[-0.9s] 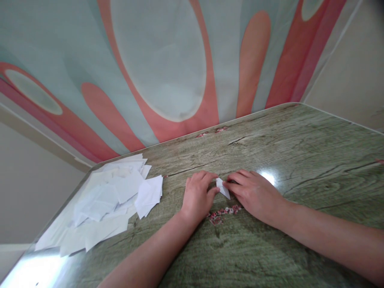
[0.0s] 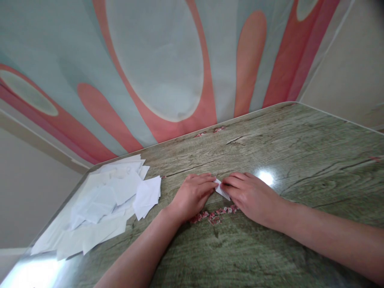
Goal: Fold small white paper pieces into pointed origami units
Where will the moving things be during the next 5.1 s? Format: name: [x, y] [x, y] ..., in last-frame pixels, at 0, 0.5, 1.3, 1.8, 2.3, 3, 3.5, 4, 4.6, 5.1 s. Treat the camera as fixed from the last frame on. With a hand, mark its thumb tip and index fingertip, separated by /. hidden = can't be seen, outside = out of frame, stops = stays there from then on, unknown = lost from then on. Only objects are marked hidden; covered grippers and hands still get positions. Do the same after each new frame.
small folded white origami paper: [221, 190] [221, 187] [219, 180] [220, 181] [223, 185] [220, 185] [221, 179] [222, 182] [227, 189] [228, 191]
left hand: [213, 192]/[224, 187] [217, 191]/[220, 191] [217, 179]/[216, 183] [224, 183]/[222, 185] [226, 185]/[222, 189] [221, 184]/[219, 179] [220, 180]/[215, 177] [226, 185]/[217, 177] [225, 184]/[220, 189] [226, 185]/[219, 187]
right hand: [229, 195]/[221, 190] [227, 189]/[224, 191] [227, 178]/[223, 168] [223, 186]/[230, 194] [228, 182]/[229, 190] [227, 180]/[223, 184] [227, 180]/[226, 179] [226, 179]/[225, 181] [227, 180]/[227, 184] [225, 179]/[230, 182]

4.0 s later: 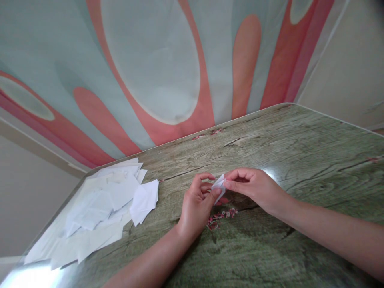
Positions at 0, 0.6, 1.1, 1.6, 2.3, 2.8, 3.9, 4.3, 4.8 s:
small folded white origami paper: [220, 186] [224, 194] [226, 196] [227, 197] [218, 190] [218, 190] [218, 190] [221, 191] [208, 198]
left hand: [224, 190]/[215, 181] [223, 189]/[218, 193] [224, 189]/[217, 191] [225, 192]/[224, 197] [221, 187]/[217, 193] [221, 187]/[216, 194] [227, 190]/[226, 195] [223, 187]/[226, 192] [213, 193]/[217, 191]
right hand: [224, 184]/[222, 186] [224, 185]/[224, 189] [223, 184]/[228, 186] [223, 184]/[223, 186] [219, 188]/[221, 192] [221, 190]/[222, 194] [227, 184]/[226, 186] [226, 187]/[223, 189] [226, 188]/[221, 192]

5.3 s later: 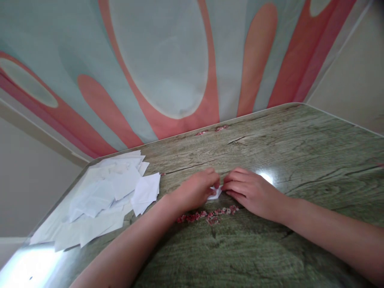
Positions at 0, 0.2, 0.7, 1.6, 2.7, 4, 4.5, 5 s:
left hand: [216, 191]/[219, 191] [210, 199]/[216, 201] [218, 204]/[220, 208] [216, 202]/[216, 204] [214, 196]/[214, 199] [212, 194]/[210, 196] [209, 190]/[215, 181] [216, 194]/[220, 192]
right hand: [228, 191]/[222, 194] [225, 196]/[218, 196] [225, 200]/[222, 202] [224, 197]/[223, 201] [223, 191]/[225, 196] [225, 196]/[222, 201] [226, 196]/[222, 200] [230, 189]/[225, 190]

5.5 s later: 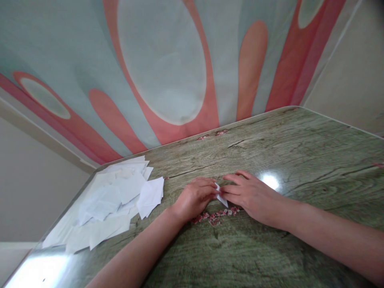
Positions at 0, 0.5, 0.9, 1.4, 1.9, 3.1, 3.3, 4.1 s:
right hand: [232, 199]/[221, 198] [229, 198]/[226, 200] [229, 199]/[232, 205] [230, 199]/[230, 200] stops

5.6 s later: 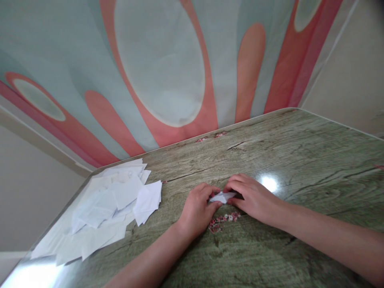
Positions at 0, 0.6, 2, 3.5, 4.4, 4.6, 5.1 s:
small folded white origami paper: [222, 198] [225, 199] [225, 192] [222, 191] [223, 187] stops
left hand: [220, 204]/[222, 195] [219, 200]/[221, 199] [228, 190]/[226, 194] [225, 190]/[220, 193] [223, 187]/[220, 187] [224, 187]/[220, 187] [224, 196]/[227, 194]
right hand: [229, 199]/[226, 195] [229, 199]/[226, 195] [225, 191]/[225, 194] [226, 193]/[222, 190] [226, 194]/[222, 186] [227, 193]/[222, 183] [227, 192]/[224, 186]

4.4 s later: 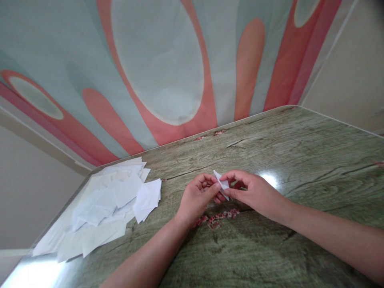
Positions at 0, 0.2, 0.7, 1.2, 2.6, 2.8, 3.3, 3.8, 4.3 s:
small folded white origami paper: [222, 185] [222, 185] [224, 184] [225, 186] [223, 183] [222, 184] [230, 192] [231, 195] [227, 194]
left hand: [222, 184]/[219, 185] [223, 184]/[219, 184] [223, 193]/[226, 191] [223, 190]/[218, 180] [227, 186]/[226, 192] [226, 187]/[225, 192] [230, 194]/[229, 199] [232, 198]/[231, 203] [224, 188]/[224, 197]
right hand: [225, 192]/[221, 183] [226, 190]/[221, 181] [226, 189]/[223, 183] [228, 187]/[223, 180] [226, 182]/[229, 189] [225, 185]/[225, 190] [226, 185]/[228, 189] [228, 181]/[233, 188] [227, 187]/[230, 194]

